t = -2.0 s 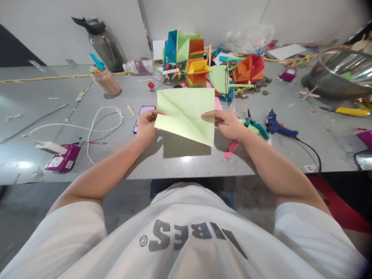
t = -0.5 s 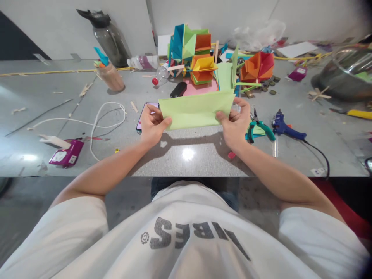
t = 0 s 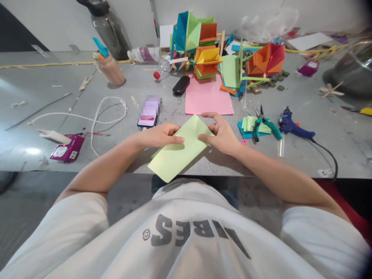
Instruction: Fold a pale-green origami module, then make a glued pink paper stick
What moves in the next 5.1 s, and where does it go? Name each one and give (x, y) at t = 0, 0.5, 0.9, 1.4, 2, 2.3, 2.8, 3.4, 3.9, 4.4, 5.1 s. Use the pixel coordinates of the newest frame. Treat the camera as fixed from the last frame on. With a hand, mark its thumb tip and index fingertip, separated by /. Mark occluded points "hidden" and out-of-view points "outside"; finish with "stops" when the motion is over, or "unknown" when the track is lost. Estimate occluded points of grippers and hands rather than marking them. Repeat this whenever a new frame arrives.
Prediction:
pale-green paper sheet: (181, 149) (182, 162) (184, 165) (184, 165) (185, 167) (185, 164) (187, 151) (186, 148) (186, 149) (187, 150) (188, 147)
left hand: (187, 146)/(188, 142) (195, 150)/(188, 154) (198, 151)/(192, 153) (198, 149)/(192, 152) (200, 144)/(193, 152) (200, 140)/(190, 149) (190, 128)/(181, 137) (188, 127)/(181, 136) (188, 127)/(181, 136) (190, 127)/(184, 136) (186, 124)/(180, 134)
right hand: (197, 138)/(200, 117) (190, 142)/(198, 139) (190, 137)/(198, 142) (190, 138)/(200, 143) (192, 135)/(194, 140) (193, 132)/(196, 135) (198, 126)/(205, 130) (200, 127)/(206, 130) (204, 119)/(207, 132) (204, 122)/(208, 134) (202, 125)/(209, 141)

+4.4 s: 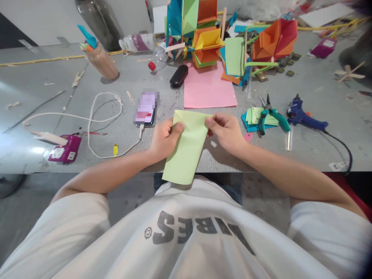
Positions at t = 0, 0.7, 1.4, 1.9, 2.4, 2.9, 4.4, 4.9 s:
pale-green paper sheet: (187, 147) (188, 144) (187, 134) (187, 125) (179, 111) (171, 103) (192, 115) (194, 116)
left hand: (189, 123)/(183, 132) (184, 119)/(179, 130) (180, 113)/(178, 120) (183, 117)/(181, 117) (172, 111)/(171, 111) (164, 102)/(159, 101) (173, 108)/(163, 104) (173, 111)/(164, 105)
right hand: (204, 117)/(209, 130) (202, 121)/(210, 137) (198, 122)/(210, 135) (198, 121)/(207, 134) (196, 124)/(205, 135) (196, 125)/(203, 137) (216, 101)/(218, 108) (217, 100)/(219, 108)

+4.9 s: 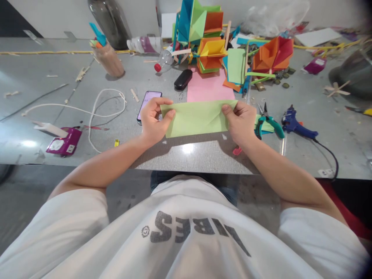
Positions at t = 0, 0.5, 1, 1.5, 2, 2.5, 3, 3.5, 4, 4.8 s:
pale-green paper sheet: (196, 118) (198, 118) (198, 118) (190, 154) (186, 168) (186, 156) (188, 156) (188, 143) (189, 136) (186, 124)
left hand: (177, 111)/(169, 105) (177, 112)/(169, 106) (179, 112)/(172, 104) (192, 131)/(193, 128) (202, 141)/(190, 146) (195, 139)/(192, 144) (197, 137)/(190, 145) (192, 126)/(186, 135) (191, 119)/(181, 132) (180, 106)/(177, 120)
right hand: (220, 104)/(221, 111) (221, 104)/(220, 109) (223, 102)/(221, 110) (202, 122)/(210, 132) (195, 133)/(204, 141) (198, 124)/(203, 132) (197, 123)/(203, 131) (202, 122)/(208, 129) (203, 123)/(205, 124) (190, 138)/(198, 139)

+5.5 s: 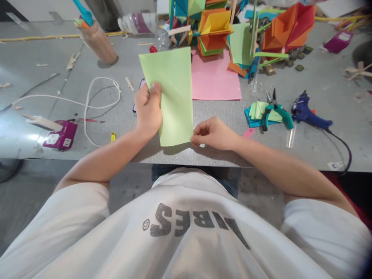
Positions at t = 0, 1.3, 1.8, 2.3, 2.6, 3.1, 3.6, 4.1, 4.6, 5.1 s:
pale-green paper sheet: (173, 97) (194, 126) (196, 130) (197, 135) (194, 128) (195, 120) (196, 145) (197, 148) (199, 145) (202, 151)
left hand: (155, 80)/(161, 90) (191, 109)/(189, 121) (189, 111)/(189, 111) unknown
right hand: (190, 142)/(194, 143) (194, 119)/(199, 117) (204, 111)/(206, 108) (210, 115)/(206, 115) (201, 115)/(205, 100) (201, 109)/(207, 112) (196, 133)/(199, 136) (196, 136)/(199, 138) (196, 135)/(202, 135) (192, 128)/(197, 129)

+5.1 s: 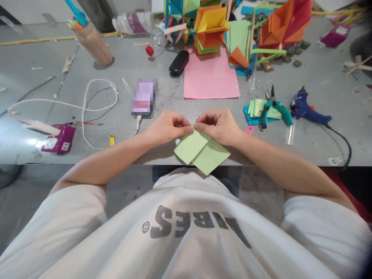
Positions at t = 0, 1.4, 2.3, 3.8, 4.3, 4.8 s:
pale-green paper sheet: (201, 150) (195, 115) (189, 127) (188, 135) (192, 131) (194, 128)
left hand: (196, 133)/(191, 134) (191, 117)/(186, 108) (193, 128)/(194, 123) (193, 148)/(198, 118) (190, 131)/(195, 117) (189, 130)/(197, 123)
right hand: (191, 128)/(196, 129) (204, 111)/(211, 106) (201, 123)/(198, 112) (197, 133)/(201, 133) (198, 129)/(204, 127) (200, 126)/(205, 118)

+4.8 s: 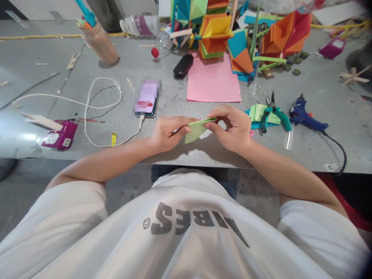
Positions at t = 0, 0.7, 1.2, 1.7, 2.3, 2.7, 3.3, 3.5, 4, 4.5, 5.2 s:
pale-green paper sheet: (196, 129) (197, 132) (196, 131) (196, 131) (198, 130) (196, 129) (197, 131) (196, 129) (198, 126) (192, 112) (180, 124)
left hand: (192, 131)/(200, 124) (195, 138)/(195, 131) (189, 130)/(192, 126) (189, 126)/(191, 126) (194, 129)/(192, 123) (192, 124)/(192, 123) (190, 125)/(187, 126) (191, 124)/(185, 125) (191, 120)/(185, 121) (177, 102)/(173, 110) (194, 134)/(194, 108)
right hand: (203, 127)/(208, 120) (204, 129)/(208, 123) (202, 130)/(207, 120) (204, 123)/(207, 124) (205, 123)/(208, 122) (203, 127)/(203, 122) (212, 123)/(215, 124) (217, 121)/(215, 117) (208, 118)/(209, 124) (207, 114)/(209, 125) (198, 127)/(203, 131)

